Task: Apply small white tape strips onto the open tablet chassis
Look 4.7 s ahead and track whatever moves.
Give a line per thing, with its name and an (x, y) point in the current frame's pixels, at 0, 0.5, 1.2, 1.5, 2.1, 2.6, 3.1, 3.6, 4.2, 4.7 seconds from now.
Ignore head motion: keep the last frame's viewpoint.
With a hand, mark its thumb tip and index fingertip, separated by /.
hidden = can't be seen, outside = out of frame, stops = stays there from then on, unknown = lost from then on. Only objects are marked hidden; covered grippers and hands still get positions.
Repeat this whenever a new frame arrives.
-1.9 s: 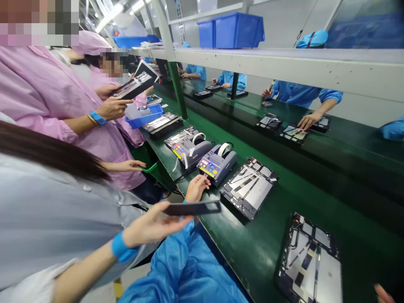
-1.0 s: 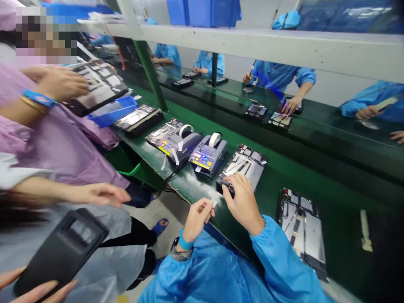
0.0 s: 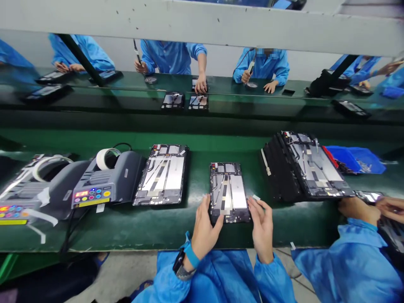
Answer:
open tablet chassis: (228, 192) (216, 197) stops
small white tape strip: (256, 198) (228, 185) (237, 171) (232, 166) (231, 170) (232, 171) (233, 173) (232, 171) (230, 175) hidden
left hand: (218, 216)/(207, 196) (220, 222)/(224, 203) (226, 202)/(227, 189) (228, 188)/(226, 179) (224, 178)/(228, 170) (223, 177)/(227, 170) (221, 185)/(226, 175) (220, 185)/(225, 175) stops
right hand: (253, 208)/(256, 203) (231, 196)/(229, 187) (237, 172)/(240, 173) (231, 177)/(235, 169) (233, 182)/(233, 172) (234, 182)/(229, 174) (233, 174)/(235, 175) (234, 175)/(234, 172) (233, 179)/(232, 176) (229, 177)/(230, 180)

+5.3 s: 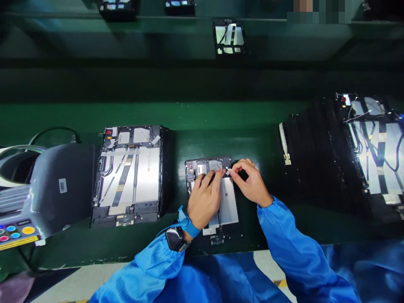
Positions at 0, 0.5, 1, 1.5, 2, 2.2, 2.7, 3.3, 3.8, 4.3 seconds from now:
small white tape strip: hidden hidden hidden hidden hidden hidden hidden (208, 161) (217, 154) (239, 151)
left hand: (217, 186)/(224, 170) (216, 186)/(224, 171) (216, 187)/(224, 171) (212, 187)/(222, 170) (210, 198)/(215, 184) (202, 213)/(208, 205) (196, 219)/(203, 206) (188, 241)/(196, 235) (186, 230)/(195, 226) (201, 225)/(209, 217)
right hand: (231, 171)/(233, 175) (231, 171)/(232, 174) (229, 170)/(234, 171) (227, 171)/(235, 168) (228, 169)/(228, 164) (202, 190)/(202, 185) (195, 215)/(196, 221) (208, 175)/(212, 164) (216, 166)/(219, 159) (236, 165)/(242, 155)

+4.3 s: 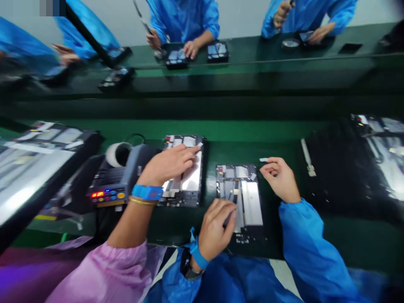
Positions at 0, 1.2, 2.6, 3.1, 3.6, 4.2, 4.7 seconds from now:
small white tape strip: (264, 159) (260, 165) (257, 165) stops
left hand: (233, 215)/(239, 211) (191, 166)/(191, 170) (208, 170)/(206, 162) unknown

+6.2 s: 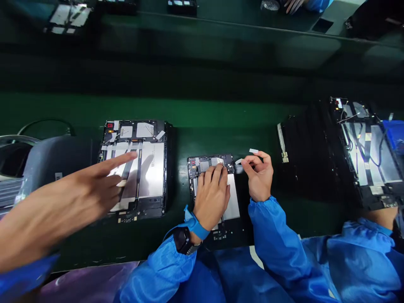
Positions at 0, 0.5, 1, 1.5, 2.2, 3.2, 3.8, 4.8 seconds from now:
small white tape strip: (254, 151) (242, 156) (240, 155) (240, 156) (238, 155) (241, 153) (240, 153) (198, 125)
left hand: (226, 185)/(226, 170) (222, 184)/(227, 169) (220, 184)/(226, 169) (220, 184)/(226, 169) (220, 183)/(227, 169) (222, 184)/(227, 170) (224, 185)/(230, 169) (169, 230)/(178, 216)
right hand: (242, 160)/(254, 155) (235, 164)/(245, 159) (234, 164)/(243, 159) (233, 165)/(242, 159) (234, 166)/(239, 162) (233, 164)/(242, 156) (237, 162)/(241, 160) (195, 146)/(202, 131)

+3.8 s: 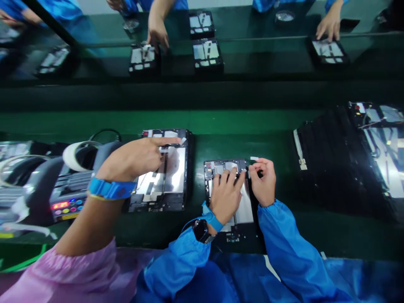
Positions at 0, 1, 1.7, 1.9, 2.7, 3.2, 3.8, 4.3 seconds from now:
small white tape strip: (254, 158) (215, 132) (185, 125) (184, 124) (177, 123) (172, 121) (183, 124) (185, 124)
left hand: (238, 188)/(244, 173) (189, 219)/(196, 208) (180, 177)/(179, 165) (182, 175)/(179, 161) (190, 170)/(185, 152) (189, 170)/(185, 152) (175, 159)/(176, 142) (175, 158)/(177, 141)
right hand: (251, 167)/(255, 165) (212, 150)/(219, 137) (189, 141)/(188, 127) (188, 140)/(187, 127) (184, 142)/(180, 126) (180, 139)/(176, 124) (176, 139)/(189, 126) (177, 138)/(190, 128)

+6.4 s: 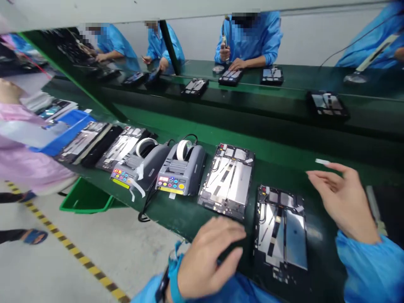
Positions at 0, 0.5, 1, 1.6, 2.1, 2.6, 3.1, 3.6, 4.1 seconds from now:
open tablet chassis: (282, 231) (288, 236) (316, 248) (293, 245) (293, 245) (293, 245) (293, 245) (293, 245) hidden
open tablet chassis: (228, 178) (228, 178) (228, 178) (228, 178) (244, 185) (319, 222) (311, 223) (276, 199) (281, 222)
small white tape strip: (323, 162) (329, 248) (365, 269) (260, 192) (275, 195) (313, 221) (359, 252) (314, 221) (322, 247)
left hand: (242, 244)/(250, 227) (276, 269)/(266, 230) (304, 296)/(291, 243) (203, 212)/(197, 197) (221, 219)/(216, 206) (280, 249)/(277, 230) (276, 253)/(275, 237) (243, 234)/(243, 220) (249, 255)/(249, 243)
right hand: (306, 176)/(322, 168) (312, 260)/(326, 251) (349, 285)/(366, 275) (253, 208)/(260, 195) (269, 214)/(277, 197) unknown

